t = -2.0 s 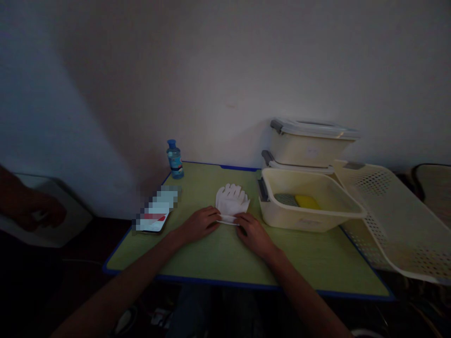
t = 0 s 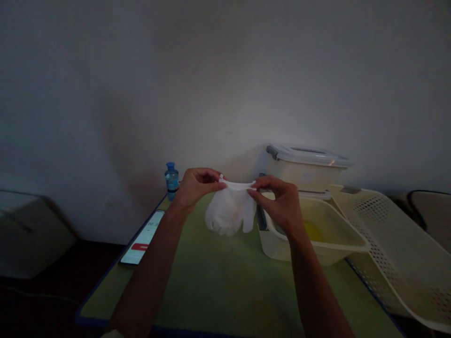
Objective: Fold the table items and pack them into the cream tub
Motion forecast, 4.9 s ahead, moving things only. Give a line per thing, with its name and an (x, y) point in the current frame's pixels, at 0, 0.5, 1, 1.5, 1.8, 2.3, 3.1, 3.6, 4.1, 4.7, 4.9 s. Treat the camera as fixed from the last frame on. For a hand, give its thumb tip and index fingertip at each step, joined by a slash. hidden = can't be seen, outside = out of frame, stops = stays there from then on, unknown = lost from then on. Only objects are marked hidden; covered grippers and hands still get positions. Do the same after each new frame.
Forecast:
white fabric gloves: (231, 207) (230, 206) (229, 201) (229, 203) (219, 260) (227, 191) (218, 242) stops
left hand: (229, 185)/(221, 181) (225, 179)/(217, 177) (224, 179)/(213, 166) (220, 187)/(221, 186) (219, 219)/(219, 213) (210, 199)/(215, 198) (207, 245)/(215, 241) (234, 239)/(228, 220) (234, 241)/(228, 217) (231, 257)/(232, 231) (231, 257)/(233, 232)
right hand: (250, 189)/(252, 190) (248, 180)/(250, 185) (246, 183)/(252, 180) (244, 193)/(237, 192) (244, 228)/(241, 227) (238, 207)/(231, 204) (230, 273)/(223, 272) (230, 279)/(224, 276) (240, 246)/(228, 243) (234, 232)/(231, 230) (235, 232)/(231, 232)

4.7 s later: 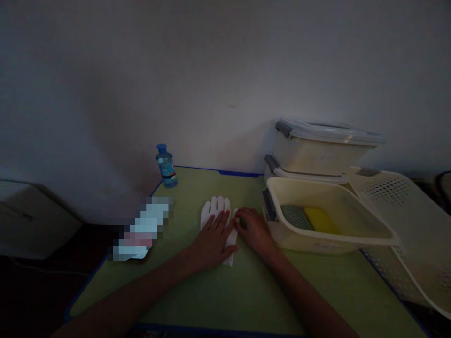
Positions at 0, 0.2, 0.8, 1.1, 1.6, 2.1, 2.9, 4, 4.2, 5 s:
left hand: (234, 246)/(235, 219) (234, 246)/(236, 220) (236, 259)/(242, 232) (236, 259)/(239, 225) (235, 260)/(238, 226) (236, 261)/(239, 227) (235, 261)/(238, 227) (237, 261)/(239, 225) (238, 255)/(239, 224) (216, 249)/(227, 231)
right hand: (237, 220)/(233, 218) (238, 220)/(233, 219) (239, 214)/(231, 209) (241, 213)/(232, 207) (240, 218)/(231, 210) (241, 215)/(229, 207) (246, 221)/(236, 209) (240, 216)/(234, 216) (240, 216)/(235, 218) (235, 221)/(235, 227)

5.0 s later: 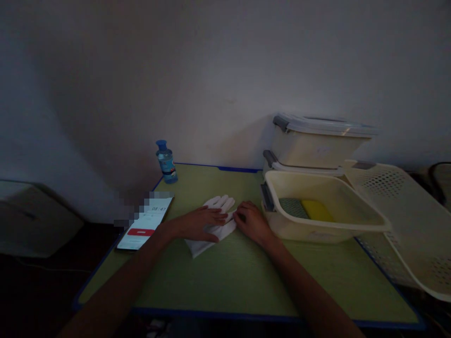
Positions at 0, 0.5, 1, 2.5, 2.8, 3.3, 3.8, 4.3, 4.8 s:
left hand: (217, 240)/(227, 224) (227, 224)/(229, 214) (225, 225)/(228, 213) (223, 226)/(226, 217) (224, 226)/(227, 216) (223, 228)/(228, 217) (227, 233)/(232, 223) (225, 220)/(229, 215) (223, 218)/(228, 212)
right hand: (235, 214)/(235, 220) (237, 207)/(232, 206) (237, 209)/(231, 207) (238, 211)/(231, 209) (238, 211)/(232, 212) (241, 215)/(232, 214) (241, 212)/(236, 214) (240, 207)/(237, 207) (237, 210)/(232, 212)

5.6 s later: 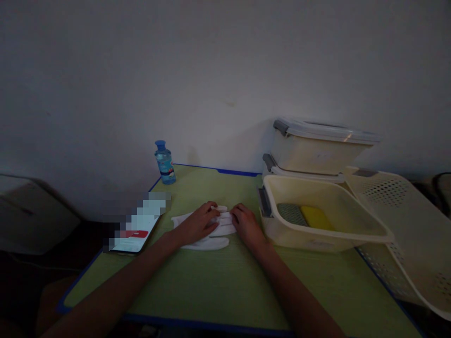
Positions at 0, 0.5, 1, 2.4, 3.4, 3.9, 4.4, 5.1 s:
white fabric gloves: (206, 229) (210, 230) (213, 229) (214, 230) (209, 229) (211, 231) (213, 229) (219, 217)
left hand: (217, 223)/(221, 217) (222, 225)/(227, 216) (225, 226)/(228, 211) (225, 226)/(226, 208) (217, 220)/(223, 207) (218, 228)/(220, 211) unknown
right hand: (235, 216)/(228, 219) (237, 217)/(229, 214) (237, 215)/(227, 211) (238, 217)/(228, 211) (231, 217)/(222, 205) (221, 223)/(222, 209) (223, 223)/(222, 209) (229, 238)/(219, 233)

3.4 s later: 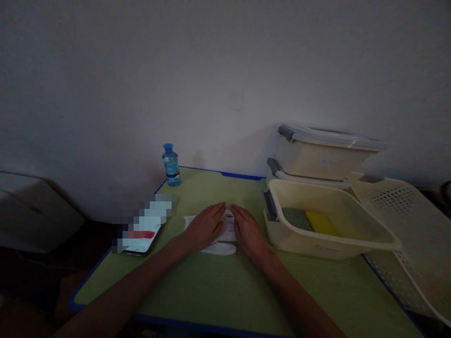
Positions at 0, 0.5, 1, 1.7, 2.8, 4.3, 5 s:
white fabric gloves: (214, 232) (216, 234) (218, 231) (224, 220) (224, 216) (226, 219) (222, 218)
right hand: (236, 220)/(227, 208) (226, 226)/(227, 212) (228, 225)/(227, 211) (234, 241)/(223, 236) (236, 229)/(230, 225) (237, 229)/(226, 221) (235, 228)/(228, 226)

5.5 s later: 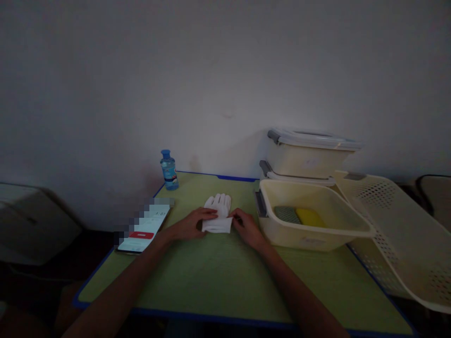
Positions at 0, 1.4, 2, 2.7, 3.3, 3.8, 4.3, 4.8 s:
white fabric gloves: (218, 216) (219, 221) (222, 220) (222, 219) (225, 220) (225, 216) (226, 225) (224, 230)
left hand: (206, 234)/(219, 216) (212, 229)/(216, 231) (217, 221)/(213, 225) (214, 212)/(213, 204) (227, 225)/(230, 212) (229, 232)/(231, 213) (221, 216)/(219, 206) (220, 219)/(223, 208)
right hand: (233, 220)/(228, 220) (232, 222)/(229, 226) (233, 217)/(231, 219) (235, 217)/(230, 212) (233, 219)/(230, 216) (231, 226)/(226, 221) (238, 210)/(236, 210) (232, 222)/(227, 221)

